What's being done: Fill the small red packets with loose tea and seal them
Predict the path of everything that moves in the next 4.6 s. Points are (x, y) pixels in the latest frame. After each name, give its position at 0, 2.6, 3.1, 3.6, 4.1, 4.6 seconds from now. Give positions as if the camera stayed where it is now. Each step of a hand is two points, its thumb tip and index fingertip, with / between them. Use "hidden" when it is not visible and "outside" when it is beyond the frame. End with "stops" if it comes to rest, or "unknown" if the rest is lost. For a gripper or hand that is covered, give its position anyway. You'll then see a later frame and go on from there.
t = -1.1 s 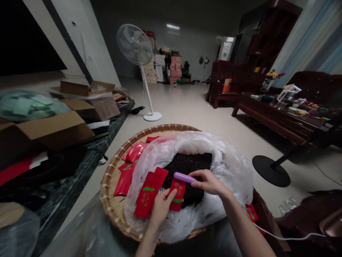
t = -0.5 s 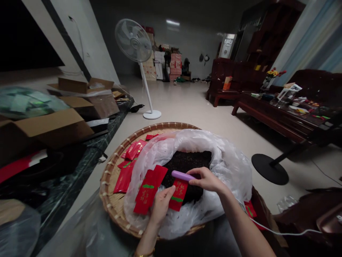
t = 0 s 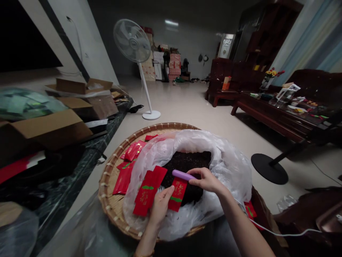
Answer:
purple handheld heat sealer: (185, 176) (202, 172) stops
red tea packet with green stripe: (145, 193) (145, 193) (149, 189) (164, 186) (175, 198) (176, 190)
left hand: (174, 187)/(179, 190) (168, 187)/(168, 185) (146, 192)/(140, 191) (158, 186)/(159, 190) (174, 192)/(174, 195) (172, 191)/(171, 188)
right hand: (189, 183)/(185, 177) (163, 176)/(160, 175) (153, 188)/(158, 181) (170, 189)/(176, 189) (180, 183)/(171, 176) (185, 185)/(183, 187)

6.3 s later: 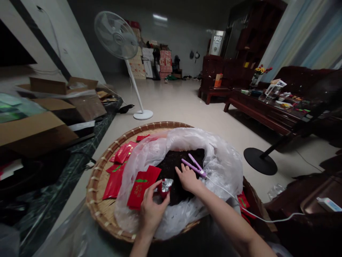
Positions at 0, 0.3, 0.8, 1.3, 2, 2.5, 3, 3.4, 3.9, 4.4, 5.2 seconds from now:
right hand: (183, 180)/(176, 168) (182, 180)/(175, 175) (183, 183)/(179, 181) (166, 183)/(159, 183) unknown

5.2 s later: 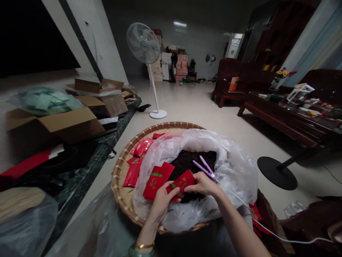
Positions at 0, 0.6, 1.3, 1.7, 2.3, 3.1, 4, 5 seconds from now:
purple handheld heat sealer: (207, 171) (207, 171) (207, 171) (207, 171) (207, 171) (202, 166) (190, 175) (193, 173)
red tea packet with green stripe: (181, 185) (180, 186) (175, 181) (180, 186) (180, 187) (177, 185) (181, 189) (182, 187)
left hand: (180, 187)/(176, 183) (179, 187)/(176, 184) (173, 183)/(169, 180) (179, 184)/(175, 179) (181, 186)/(181, 182) (179, 183)/(179, 180) (187, 189)/(184, 186) (177, 183)/(179, 182)
right hand: (183, 191)/(185, 190) (184, 194)/(183, 191) (188, 178)/(187, 172) (185, 179)/(187, 180) (181, 186)/(182, 182) (200, 172)/(202, 159) (194, 181)/(189, 175) (195, 179)/(192, 173)

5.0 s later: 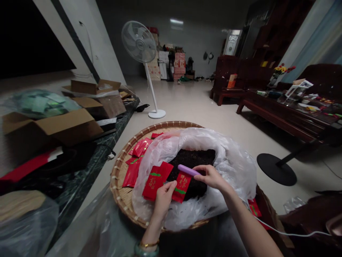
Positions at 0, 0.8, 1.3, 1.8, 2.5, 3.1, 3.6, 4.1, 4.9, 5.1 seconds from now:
purple handheld heat sealer: (192, 172) (205, 169) stops
red tea packet with green stripe: (181, 186) (183, 186) (185, 184) outside hidden hidden hidden hidden hidden hidden
red tea packet with green stripe: (153, 183) (153, 183) (153, 183) (153, 183) (155, 182) (187, 192) (182, 189) (181, 188) (184, 192) (183, 192)
right hand: (194, 178)/(191, 172) (191, 168)/(190, 165) (193, 169)/(194, 176) (168, 175)/(164, 172) (188, 176)/(186, 177) (187, 181)/(187, 171) (188, 181)/(186, 170) (191, 182)/(190, 170) (191, 182)/(191, 181) (193, 181)/(191, 183)

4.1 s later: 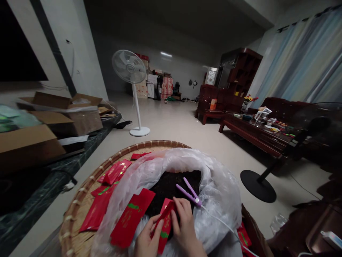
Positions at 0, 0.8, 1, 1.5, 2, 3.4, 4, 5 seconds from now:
left hand: (163, 221)/(163, 217) (165, 224)/(165, 219) (166, 224)/(165, 219) (152, 219)/(152, 214) (150, 219)/(152, 215) (147, 219)/(152, 216) (162, 229)/(171, 211) unknown
right hand: (175, 212)/(174, 197) (175, 212)/(175, 210) (178, 211)/(176, 213) (177, 212)/(175, 212) (175, 218)/(173, 220) (174, 216)/(164, 231) (167, 218)/(163, 230) (179, 224)/(181, 216)

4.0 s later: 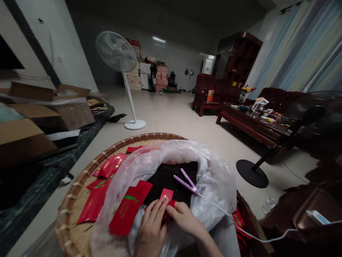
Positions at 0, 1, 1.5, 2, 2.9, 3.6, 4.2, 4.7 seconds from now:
red tea packet with green stripe: (167, 212) hidden hidden (157, 209) (159, 208) stops
right hand: (165, 206)/(161, 217) (177, 211)/(179, 203) (178, 208)/(178, 207) (178, 207)/(172, 204) (167, 194)/(161, 193) (179, 192)/(173, 191) (164, 199)/(160, 203) (169, 211)/(169, 192)

